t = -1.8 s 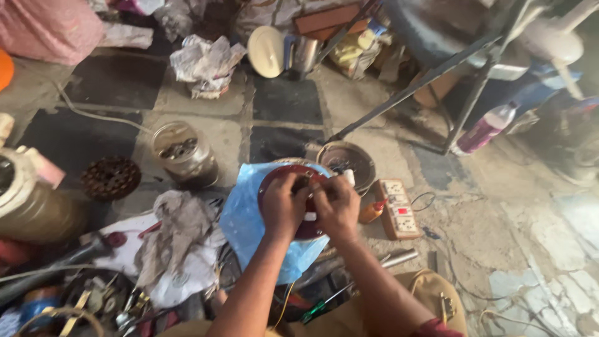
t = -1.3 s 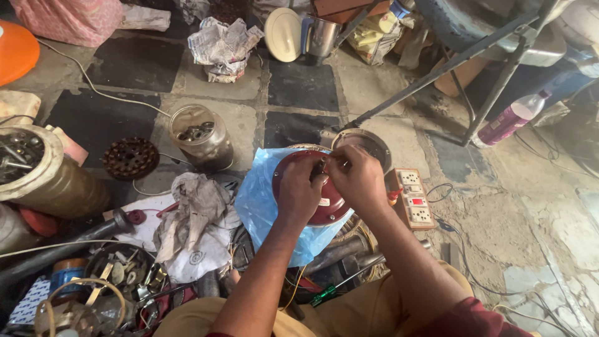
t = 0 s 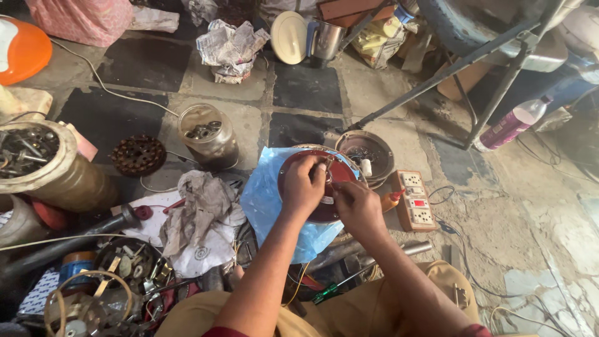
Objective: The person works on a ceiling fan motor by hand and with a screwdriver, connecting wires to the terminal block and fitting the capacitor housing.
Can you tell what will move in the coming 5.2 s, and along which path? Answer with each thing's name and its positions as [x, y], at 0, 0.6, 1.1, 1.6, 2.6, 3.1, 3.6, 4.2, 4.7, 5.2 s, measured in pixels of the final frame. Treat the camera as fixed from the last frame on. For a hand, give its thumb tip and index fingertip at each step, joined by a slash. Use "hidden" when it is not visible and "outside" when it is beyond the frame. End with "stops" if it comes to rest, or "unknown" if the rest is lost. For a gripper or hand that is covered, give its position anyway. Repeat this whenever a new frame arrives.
left hand: [322, 166]/[321, 160] [331, 175]/[325, 168] [329, 168]/[327, 163] [318, 170]/[321, 160] [323, 180]/[319, 171] [324, 230]/[276, 178] [324, 231]/[275, 177] [318, 227]/[280, 184] [329, 167]/[320, 156] [322, 168]/[321, 162]
right hand: [337, 193]/[336, 184] [340, 171]/[337, 166] [333, 191]/[330, 184] [342, 190]/[337, 168] [353, 184]/[352, 166] [318, 166]/[322, 157] [328, 167]/[326, 166] [386, 122]/[371, 155] [378, 220]/[371, 229] [357, 173]/[356, 175]

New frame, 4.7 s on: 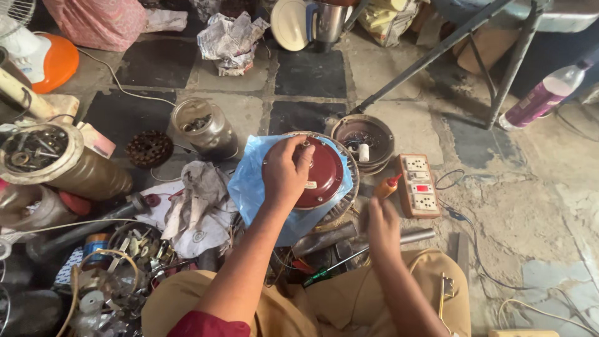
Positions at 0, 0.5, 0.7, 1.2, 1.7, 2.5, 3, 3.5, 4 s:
maroon ceiling fan motor: [305, 172] [310, 166] [313, 163] [309, 170] [315, 169] [304, 172] [304, 174] [305, 160] [300, 161]
white cylindrical capacitor: [364, 153] [367, 145] [368, 142] [371, 134] [335, 171] [321, 152] [320, 152] [319, 139] [323, 141]
left hand: [312, 147]/[304, 137] [309, 149]/[308, 142] [315, 147]/[312, 140] [317, 149]/[313, 140] [308, 134]/[309, 131] [308, 144]/[309, 132] [308, 154]/[306, 140] stops
right hand: [374, 201]/[367, 210] [365, 154]/[365, 157] [366, 152]/[364, 152] [356, 134]/[376, 118] [325, 178]/[344, 156] [313, 160]/[326, 137] [312, 162]/[319, 141] [318, 155]/[326, 144] [318, 157]/[323, 150]

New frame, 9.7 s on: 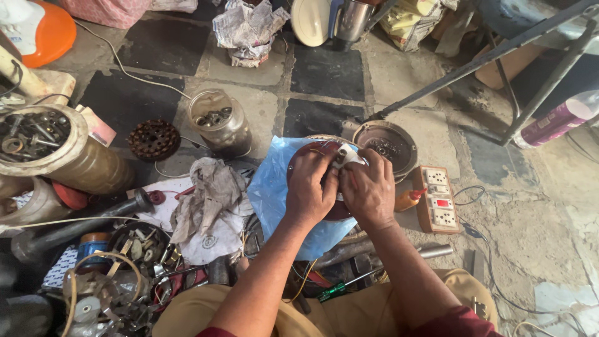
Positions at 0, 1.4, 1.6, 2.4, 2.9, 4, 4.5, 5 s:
white cylindrical capacitor: [349, 155] [360, 144] [356, 139] [337, 150] [339, 147] [333, 150] [333, 146] [332, 145]
left hand: [335, 170]/[334, 151] [351, 168]/[347, 150] [355, 161]/[346, 144] [269, 136]/[263, 127] [326, 173]/[331, 159] [338, 179]/[340, 164] [335, 162]/[330, 157] [337, 163]/[333, 158]
right hand: [344, 172]/[349, 164] [365, 168]/[372, 155] unknown

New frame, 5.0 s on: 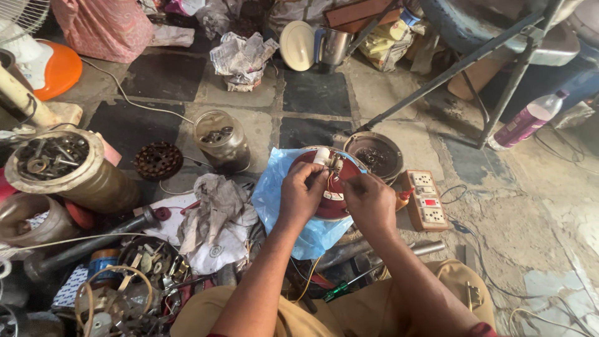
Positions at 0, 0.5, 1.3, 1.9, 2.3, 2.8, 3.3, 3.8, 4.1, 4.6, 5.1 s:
left hand: [327, 173]/[323, 169] [325, 180]/[327, 177] [326, 186]/[331, 178] [327, 184]/[334, 176] [328, 184]/[335, 177] [327, 185]/[333, 178] [322, 179]/[321, 172] [328, 193]/[330, 188] [327, 189]/[331, 183] [329, 189]/[338, 180] [327, 192]/[331, 189]
right hand: [345, 183]/[349, 182] [338, 184]/[338, 177] [339, 181]/[342, 177] [343, 179]/[343, 179] [343, 181]/[345, 178] [342, 182]/[344, 180] [343, 196]/[347, 194] [337, 196]/[340, 189] [342, 195]/[347, 194] [340, 194]/[341, 191] [341, 197]/[340, 191]

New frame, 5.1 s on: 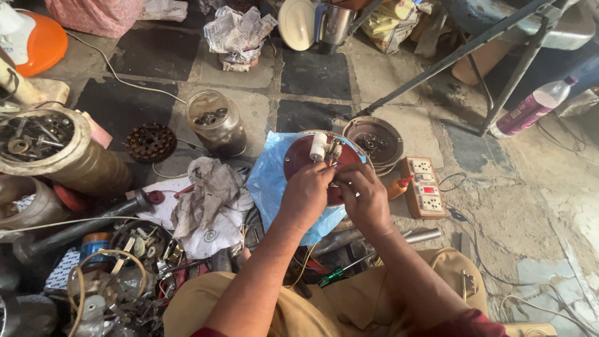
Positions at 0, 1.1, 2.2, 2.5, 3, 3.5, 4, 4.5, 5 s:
right hand: [342, 183]/[341, 177] [340, 178]/[341, 174] [345, 177]/[348, 173] [346, 177]/[343, 176] [348, 185]/[351, 177] [349, 186]/[344, 189] [352, 182]/[348, 185] [349, 184]/[344, 189] [352, 187]/[352, 181]

